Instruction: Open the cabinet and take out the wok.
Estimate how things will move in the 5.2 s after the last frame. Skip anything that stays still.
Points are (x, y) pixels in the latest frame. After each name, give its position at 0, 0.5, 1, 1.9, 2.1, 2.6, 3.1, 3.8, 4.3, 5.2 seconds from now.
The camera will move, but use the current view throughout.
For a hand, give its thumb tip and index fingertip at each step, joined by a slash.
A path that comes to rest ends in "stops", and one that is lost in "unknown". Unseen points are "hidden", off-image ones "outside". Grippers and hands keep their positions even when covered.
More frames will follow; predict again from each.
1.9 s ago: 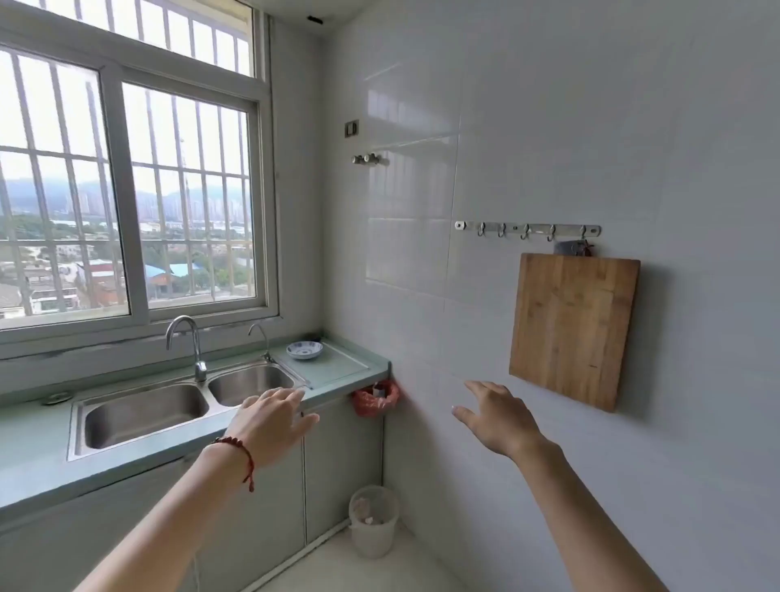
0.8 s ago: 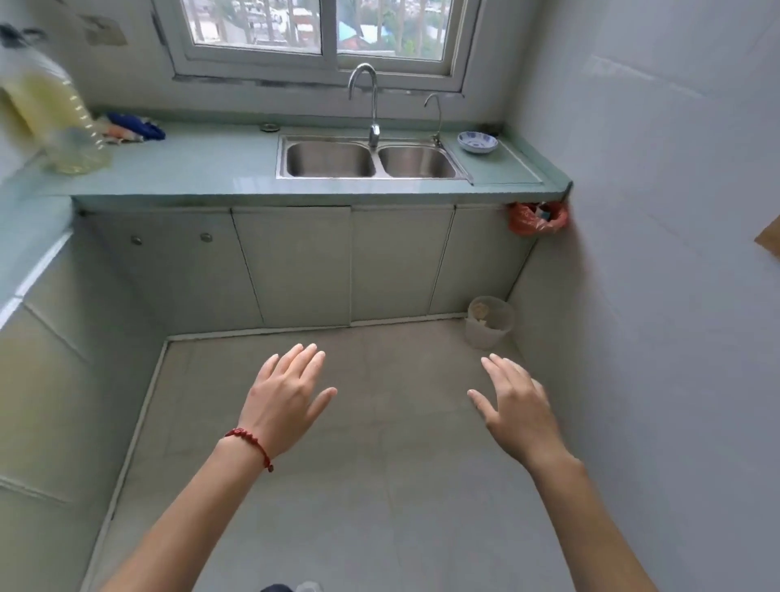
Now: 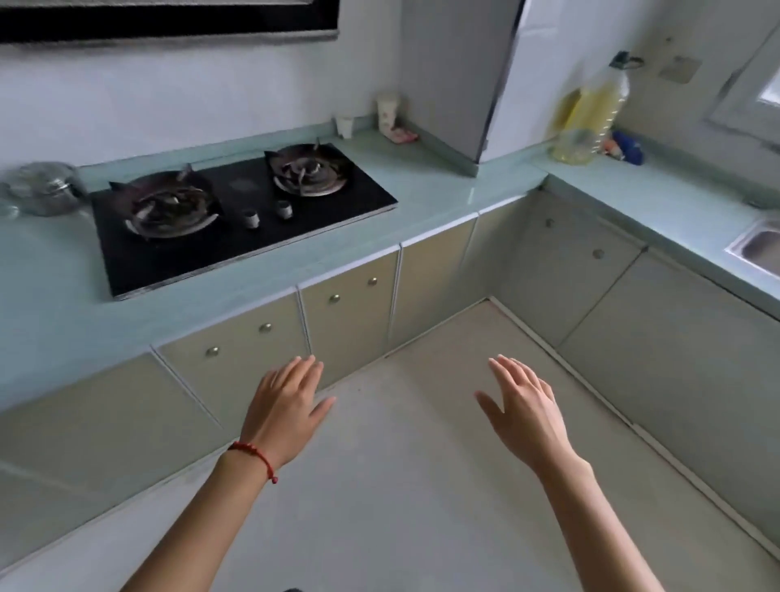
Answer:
pale green cabinet door: (91, 439) (91, 439) (91, 439) (91, 439) (91, 439) (122, 417) (148, 417) (187, 430) (208, 436) (257, 413)
left hand: (327, 399)/(310, 384) outside outside outside outside outside outside outside outside outside
right hand: (475, 389)/(491, 355) (180, 404)/(193, 360) outside outside outside outside outside outside (43, 516)/(41, 535) outside

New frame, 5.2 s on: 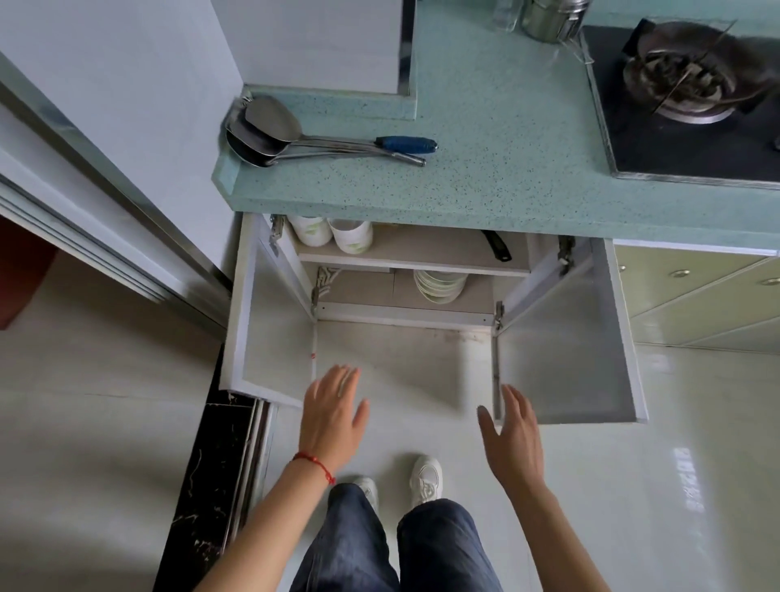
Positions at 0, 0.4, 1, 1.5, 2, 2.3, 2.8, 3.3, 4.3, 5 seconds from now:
black wok with long handle: (492, 239) (492, 239) (492, 239) (452, 223) (452, 246) (454, 248) (456, 248) (459, 244) (507, 271) (520, 350)
left hand: (365, 401)/(356, 380) (397, 359)/(381, 346) (425, 286)/(415, 272) (436, 273)/(430, 253) (456, 264)/(451, 254) (468, 264)/(458, 277) (469, 267)/(463, 274) (469, 282)/(465, 286) (495, 358)/(481, 372) (456, 445)/(451, 453)
right hand: (484, 406)/(506, 386) (496, 351)/(513, 333) (492, 287)/(505, 273) (490, 247)/(500, 248) (465, 272)/(471, 270) (459, 288)/(466, 281) (452, 282)/(452, 287) (453, 301)/(456, 305) (477, 387)/(483, 397) (426, 456)/(421, 473)

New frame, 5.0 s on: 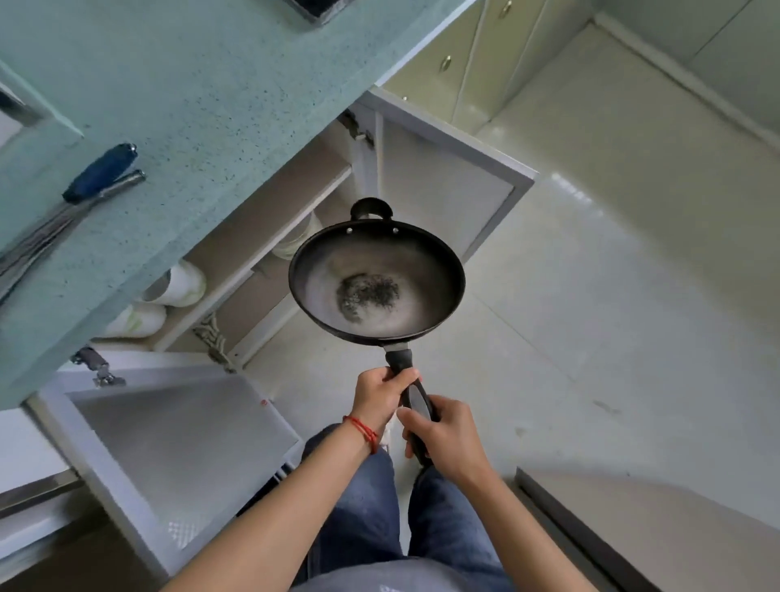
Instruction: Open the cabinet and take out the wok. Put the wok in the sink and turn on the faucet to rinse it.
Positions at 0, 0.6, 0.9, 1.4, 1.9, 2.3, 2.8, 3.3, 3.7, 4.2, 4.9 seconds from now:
black wok with long handle: (377, 282) (600, 376) outside outside outside outside outside outside outside outside outside
left hand: (417, 372)/(419, 382) (550, 452)/(551, 463) (682, 429)/(682, 440) outside outside outside outside outside outside outside outside
right hand: (402, 413)/(409, 429) (536, 485)/(537, 503) (670, 451)/(668, 465) outside outside outside outside outside outside outside outside

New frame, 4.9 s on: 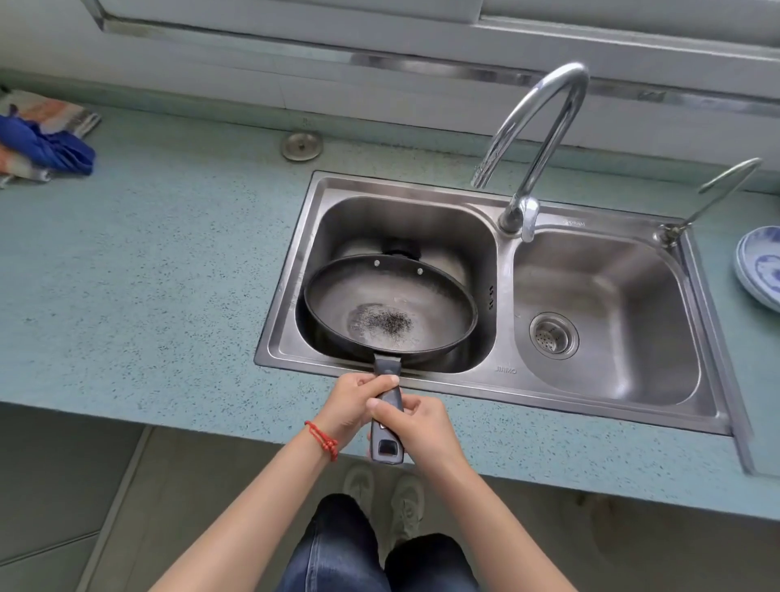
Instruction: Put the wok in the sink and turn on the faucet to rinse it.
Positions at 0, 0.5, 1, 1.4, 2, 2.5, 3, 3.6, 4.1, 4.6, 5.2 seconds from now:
black wok with long handle: (390, 306) (387, 305) (406, 297) (410, 295) (409, 295) (399, 299) (382, 304) (385, 294) (386, 302) (369, 272) (368, 277)
left hand: (401, 378)/(393, 381) (398, 377)/(385, 391) (403, 382)/(389, 393) (404, 387)/(384, 399) (400, 384)/(382, 389) (405, 380)/(387, 403) (388, 383)/(380, 398) (405, 411)/(410, 406) (425, 418)/(425, 413) (429, 408)/(414, 406) (430, 407)/(431, 399)
right hand: (366, 406)/(369, 418) (411, 365)/(407, 382) (526, 236)/(521, 239) (534, 235)/(530, 237) (542, 224)/(538, 231) (482, 302)/(484, 296) (361, 396)/(373, 416) (377, 432)/(377, 426) (397, 464)/(396, 461) (408, 458)/(413, 435) (430, 466)/(431, 443)

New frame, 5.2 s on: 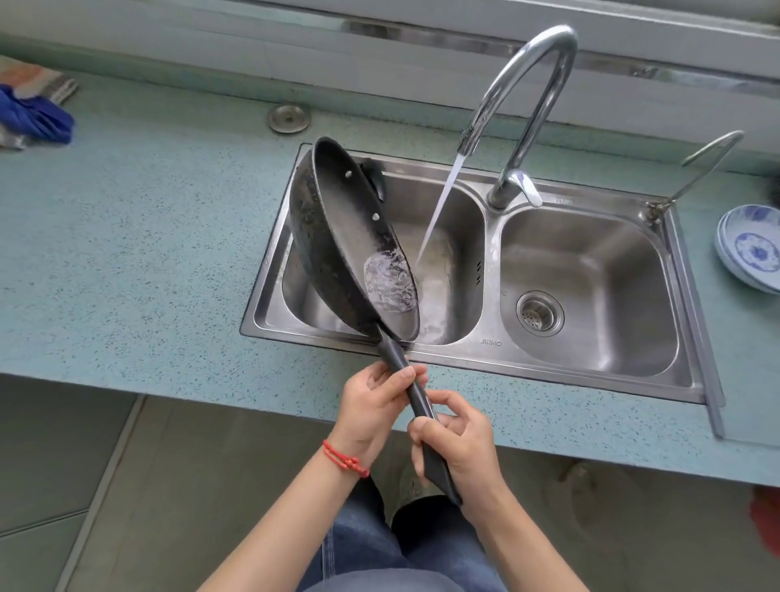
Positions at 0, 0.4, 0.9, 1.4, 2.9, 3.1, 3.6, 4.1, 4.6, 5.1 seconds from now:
black wok with long handle: (353, 240) (340, 210) (349, 216) (380, 234) (403, 247) (419, 241) (437, 245) (413, 238) (412, 228) (417, 219)
left hand: (415, 370)/(415, 363) (424, 362)/(420, 354) (415, 359)/(405, 359) (418, 347)/(412, 341) (428, 338)/(428, 340) (435, 336)/(439, 338) (442, 338)/(449, 338) (446, 313)/(449, 323) (441, 300)/(442, 309) (441, 286)/(444, 296)
right hand: (412, 424)/(414, 403) (423, 421)/(421, 392) (410, 414)/(400, 402) (408, 404)/(394, 396) (408, 385)/(405, 389) (415, 382)/(411, 385) (424, 383)/(419, 382) (428, 352)/(421, 353) (429, 334)/(418, 336) (432, 311)/(423, 315)

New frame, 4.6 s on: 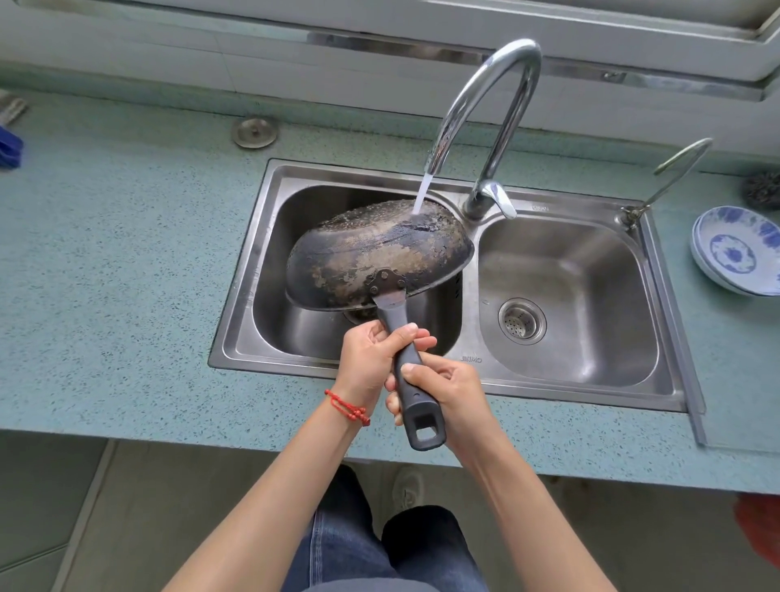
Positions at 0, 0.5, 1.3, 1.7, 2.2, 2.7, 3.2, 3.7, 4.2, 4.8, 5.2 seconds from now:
black wok with long handle: (379, 254) (384, 243) (380, 248) (376, 252) (387, 258) (375, 269) (333, 242) (323, 251) (330, 258) (325, 233) (299, 238)
left hand: (413, 326)/(416, 334) (414, 310)/(418, 319) (420, 335)/(415, 339) (419, 343)/(409, 341) (410, 340)/(413, 347) (408, 342)/(415, 349) (408, 327)/(423, 328) (423, 348)/(437, 359) (425, 355)/(431, 366) (406, 360)/(424, 351) (384, 355)/(400, 359)
right hand: (399, 368)/(388, 371) (402, 343)/(392, 349) (403, 376)/(389, 375) (401, 384)/(385, 380) (394, 390)/(381, 396) (396, 394)/(381, 404) (407, 386)/(374, 373) (404, 403)/(396, 405) (414, 427)/(415, 418) (410, 427)/(388, 417) (384, 441)/(377, 435)

